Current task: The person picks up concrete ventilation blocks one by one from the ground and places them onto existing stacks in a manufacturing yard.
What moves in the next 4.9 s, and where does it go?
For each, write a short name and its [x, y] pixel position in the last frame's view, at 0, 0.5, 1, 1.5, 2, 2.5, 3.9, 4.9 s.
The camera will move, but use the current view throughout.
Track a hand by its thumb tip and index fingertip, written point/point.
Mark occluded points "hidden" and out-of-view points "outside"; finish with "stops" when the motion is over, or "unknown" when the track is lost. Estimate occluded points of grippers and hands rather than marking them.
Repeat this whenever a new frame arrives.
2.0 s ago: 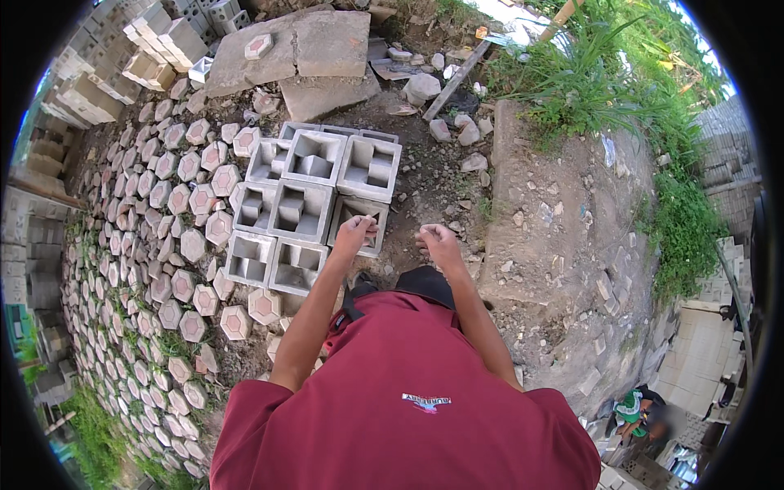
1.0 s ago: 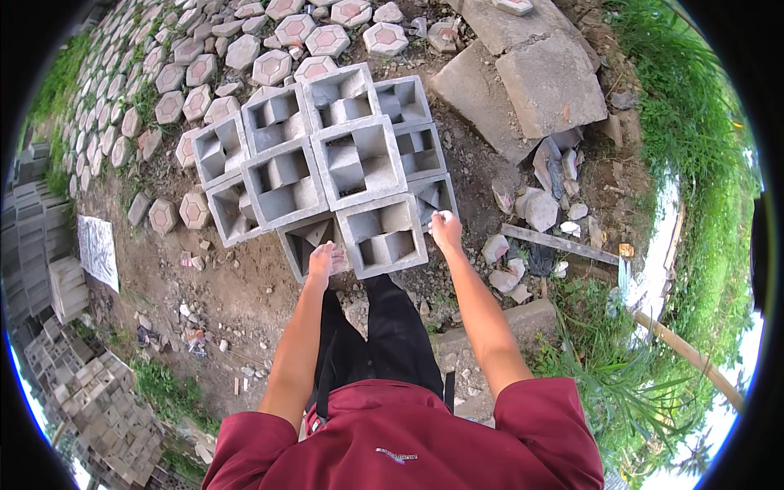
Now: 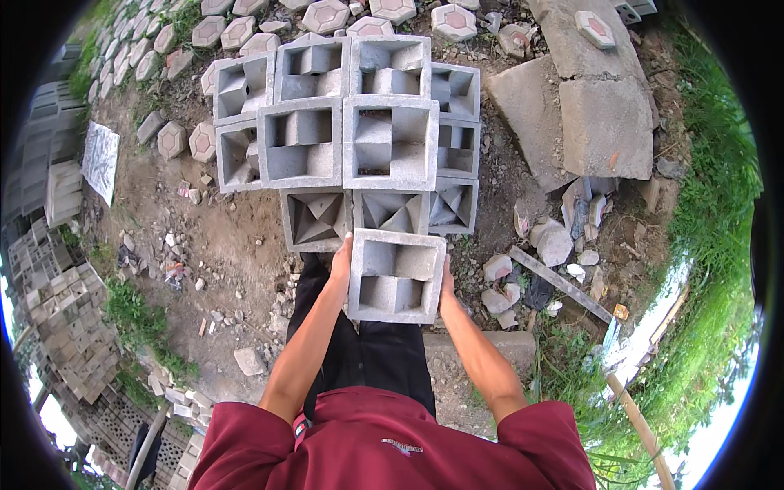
gray square concrete ventilation block: [396, 277] [346, 331] [218, 328] [120, 349] [87, 303] [50, 215] hidden hidden
left hand: [347, 234]/[359, 241] [295, 288]/[320, 281] [210, 295]/[233, 290] [127, 314]/[137, 303] [98, 279]/[108, 267] [68, 203]/[76, 192] unknown
right hand: [447, 255]/[428, 256] [431, 298]/[404, 283] [292, 286]/[281, 270] [127, 300]/[136, 284] [91, 239]/[97, 233] [63, 148]/[69, 151] unknown

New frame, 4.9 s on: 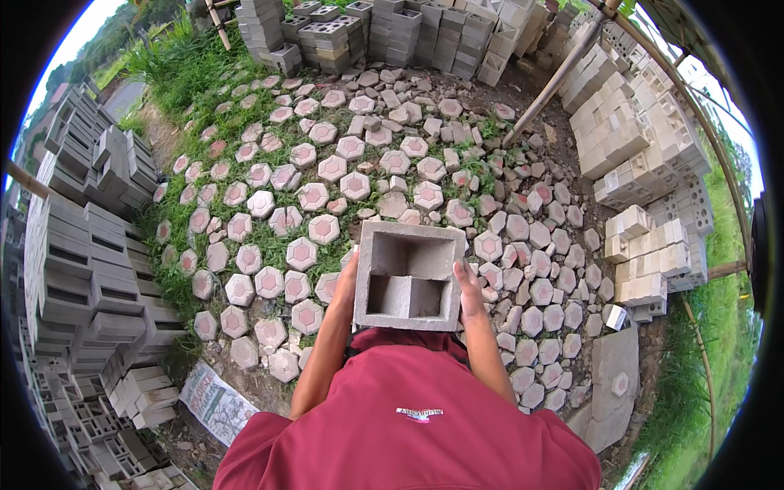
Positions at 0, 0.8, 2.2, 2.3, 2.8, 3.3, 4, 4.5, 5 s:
gray square concrete ventilation block: [409, 277] [385, 60] outside outside outside outside outside stops
left hand: [354, 251]/[376, 254] [350, 73]/[359, 92] [380, 13]/[386, 13] [383, 17]/[389, 18] [382, 29]/[385, 33] [386, 31]/[389, 36] [400, 13]/[400, 18] [397, 13]/[397, 16] [394, 14]/[394, 18]
right hand: [456, 264]/[452, 256] [406, 100]/[402, 97] [418, 14]/[415, 16] [420, 16]/[417, 18] [416, 29]/[413, 34] [417, 32]/[416, 37] [425, 15]/[426, 17] [420, 14]/[421, 16] [419, 12]/[420, 16]

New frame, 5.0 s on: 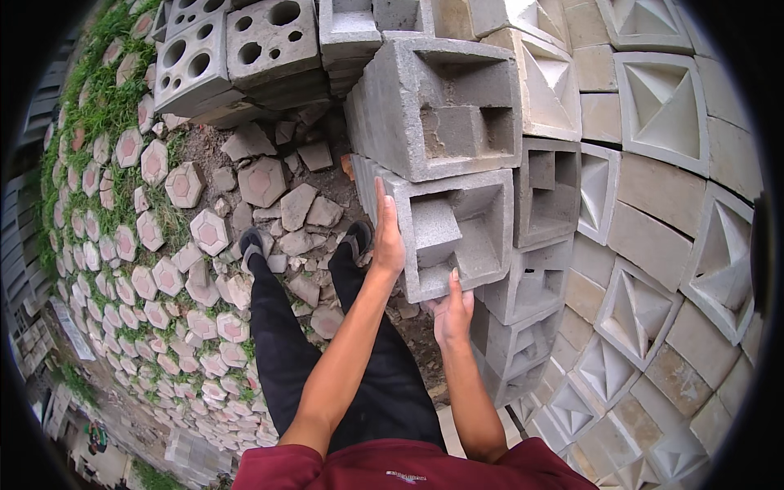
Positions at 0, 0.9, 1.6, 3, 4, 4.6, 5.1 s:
gray square concrete ventilation block: [451, 234] [416, 253] [432, 240] [160, 220] hidden hidden hidden
left hand: [375, 194]/[389, 177] [387, 220]/[384, 195] [367, 195]/[378, 178] [164, 331]/[174, 319] [100, 416]/[99, 402] [101, 438]/[101, 428] [111, 443]/[113, 438]
right hand: [456, 274]/[455, 264] [474, 289]/[459, 271] [469, 261]/[446, 233] [178, 298]/[191, 299] [63, 360]/[71, 356] [79, 410]/[83, 404] [94, 420]/[97, 417]

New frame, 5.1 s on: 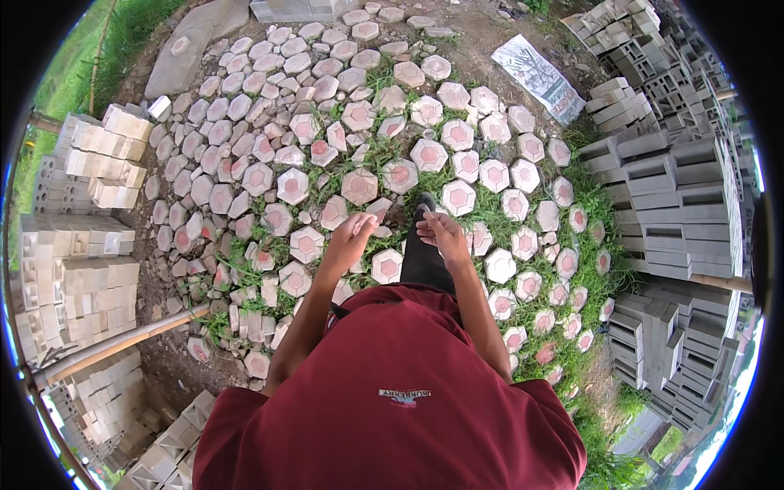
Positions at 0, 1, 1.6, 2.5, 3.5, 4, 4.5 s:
left hand: [371, 221]/[373, 221] outside outside outside outside outside outside
right hand: [431, 215]/[424, 219] outside outside outside outside outside outside

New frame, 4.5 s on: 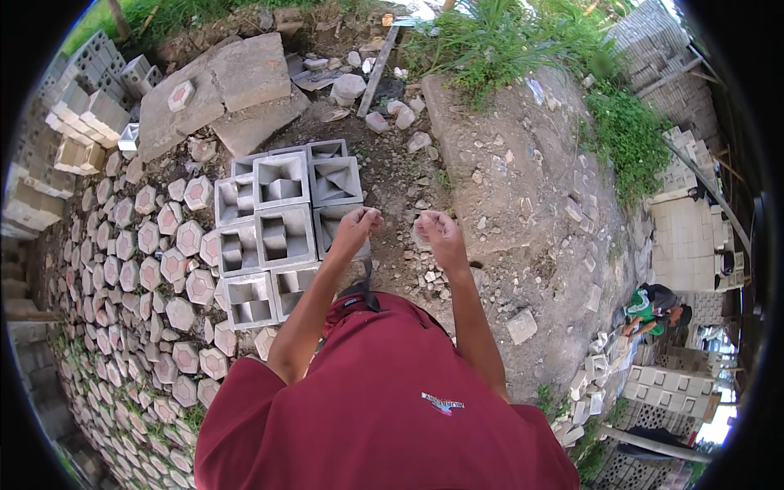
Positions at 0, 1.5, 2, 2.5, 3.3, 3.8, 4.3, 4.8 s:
gray square concrete ventilation block: [285, 235] [290, 233] [333, 244] [378, 254] [366, 379] [313, 443] [181, 464] [142, 446]
left hand: [373, 213]/[379, 218] [265, 227]/[261, 238] [305, 276]/[316, 263] [355, 297]/[357, 280] [377, 423]/[362, 397] [327, 484]/[311, 458] outside/[198, 479] [157, 483]/[154, 466]
right hand: [425, 219]/[421, 218] [310, 240]/[314, 228] [344, 222]/[342, 211] [355, 189]/[359, 210] [329, 344]/[335, 354] [270, 406]/[280, 412] [144, 426]/[159, 434] [121, 405]/[128, 411]

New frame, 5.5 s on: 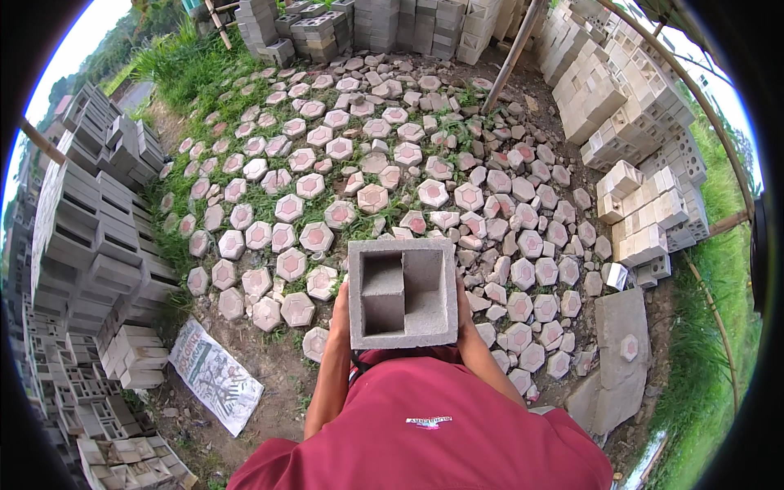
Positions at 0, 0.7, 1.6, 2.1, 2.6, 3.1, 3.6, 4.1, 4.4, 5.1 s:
gray square concrete ventilation block: [403, 294] [365, 137] [368, 49] [368, 29] [365, 13] [371, 11] [385, 20] [408, 21] [420, 10] outside
left hand: [344, 282]/[366, 280] [317, 137]/[337, 136] [341, 35]/[351, 45] [346, 22]/[354, 31] [345, 9]/[354, 15] [353, 10]/[360, 15] [362, 26]/[371, 31] [389, 25]/[392, 25] [401, 11]/[405, 13] outside
right hand: [457, 273]/[432, 271] [414, 111]/[398, 121] [386, 53]/[391, 55] [384, 29]/[385, 31] [379, 9]/[379, 11] [382, 7]/[384, 10] [394, 15]/[396, 20] [416, 16]/[419, 21] [427, 7]/[430, 11] outside

